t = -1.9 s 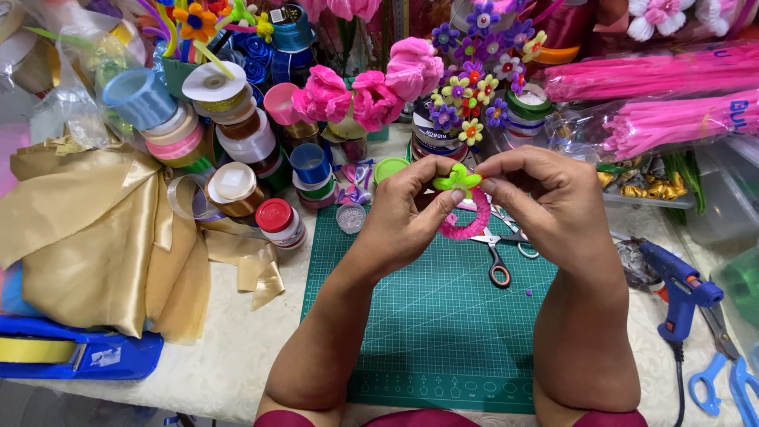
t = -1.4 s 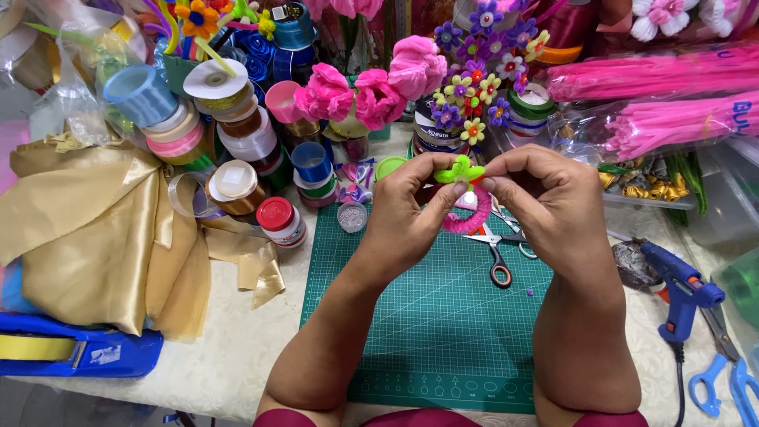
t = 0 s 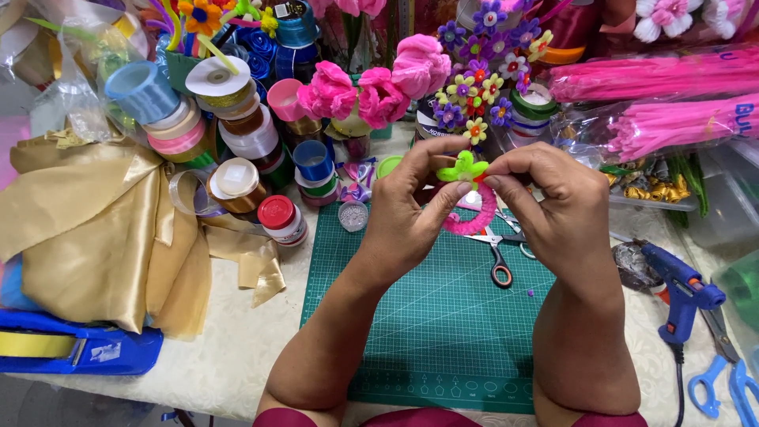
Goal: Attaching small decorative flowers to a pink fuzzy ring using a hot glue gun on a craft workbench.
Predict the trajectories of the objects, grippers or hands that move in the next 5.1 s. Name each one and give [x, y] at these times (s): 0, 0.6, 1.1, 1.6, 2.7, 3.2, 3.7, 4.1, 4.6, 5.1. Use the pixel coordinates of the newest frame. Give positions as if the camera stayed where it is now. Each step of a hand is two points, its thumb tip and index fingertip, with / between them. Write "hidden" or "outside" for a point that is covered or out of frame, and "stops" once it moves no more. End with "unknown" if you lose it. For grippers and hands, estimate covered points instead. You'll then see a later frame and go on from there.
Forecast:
pink fuzzy ring with green flower: [468, 199] [465, 191] [467, 193] [473, 206] [460, 194] [464, 195] [461, 196] [460, 195] [457, 187] [460, 184]
small red-orange pipe cleaner piece: [480, 178] [487, 174] [494, 181] hidden [481, 220] hidden hidden hidden hidden hidden
left hand: [464, 183]/[463, 139] [471, 185]/[441, 117] [477, 195]/[449, 116] [476, 205]/[475, 144] [472, 197]/[449, 126] [477, 194]/[440, 115] [480, 197]/[443, 130] [479, 198]/[441, 133] [468, 184]/[422, 117] [466, 179]/[420, 122]
right hand: [492, 168]/[490, 170] [495, 166]/[495, 168] [489, 178]/[496, 174] [492, 190]/[492, 184] [482, 198]/[477, 204] [486, 180]/[485, 180] [486, 177]/[486, 183] [485, 176]/[485, 174] [485, 166]/[481, 172] [486, 163]/[485, 175]

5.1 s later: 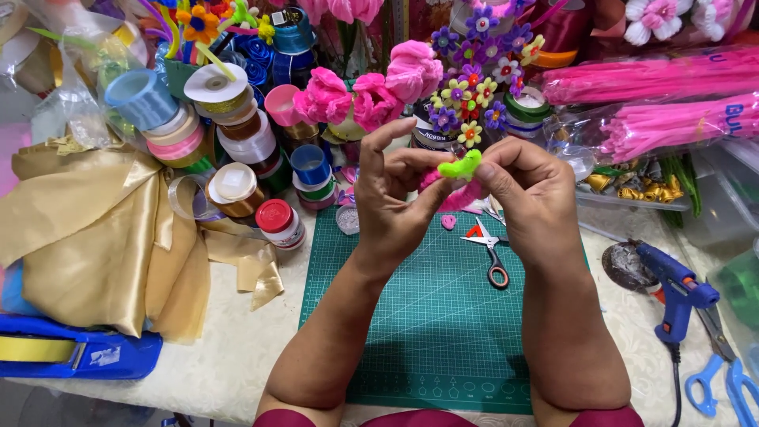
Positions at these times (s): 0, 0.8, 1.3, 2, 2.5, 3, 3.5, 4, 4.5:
pink fuzzy ring with green flower: [453, 185] [452, 200] [452, 197] [451, 190] [441, 177] [439, 168] [446, 173] [453, 178] [452, 182]
small red-orange pipe cleaner piece: hidden hidden hidden hidden [421, 220] [446, 199] [483, 168] [474, 165] [471, 170]
left hand: [459, 180]/[413, 125] [468, 190]/[434, 129] [466, 188]/[434, 128] [462, 178]/[448, 159] [442, 166]/[414, 126] [440, 165]/[408, 122] [450, 170]/[413, 121] [459, 176]/[423, 123] [460, 179]/[425, 123]
right hand: [478, 164]/[478, 176] [464, 175]/[462, 174] [460, 171]/[459, 171] [474, 169]/[481, 168] [427, 194]/[426, 186] [447, 173]/[447, 160] [490, 172]/[492, 160] [478, 162]/[491, 146] [473, 163]/[488, 154]

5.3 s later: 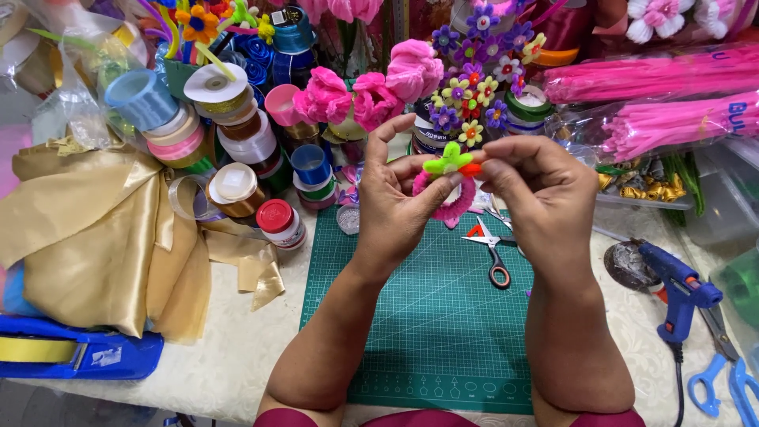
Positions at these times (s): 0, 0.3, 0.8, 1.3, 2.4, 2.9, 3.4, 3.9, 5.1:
pink fuzzy ring with green flower: [446, 187] [446, 187] [445, 186] [445, 186] [457, 184] [457, 186] [443, 180] [359, 189] [403, 264]
small red-orange pipe cleaner piece: [471, 170] [468, 171] [468, 168] [469, 169] [477, 167] [477, 168] [480, 163] [429, 241] hidden
small jar with lime green lid: hidden hidden hidden hidden hidden hidden hidden [391, 178] [433, 259]
left hand: [461, 181]/[413, 119] [462, 182]/[413, 119] [459, 180]/[412, 119] [461, 180]/[412, 119] [451, 183]/[420, 120] [445, 179]/[415, 119] [427, 175]/[395, 112] [322, 178]/[280, 104] [439, 312]/[415, 232]
right hand: [480, 160]/[484, 148] [475, 166]/[476, 167] [480, 157]/[474, 157] [483, 153]/[473, 164] [475, 164]/[480, 167] [477, 165]/[482, 170] [486, 162]/[490, 166] [434, 233]/[433, 233] [434, 290]/[429, 234]

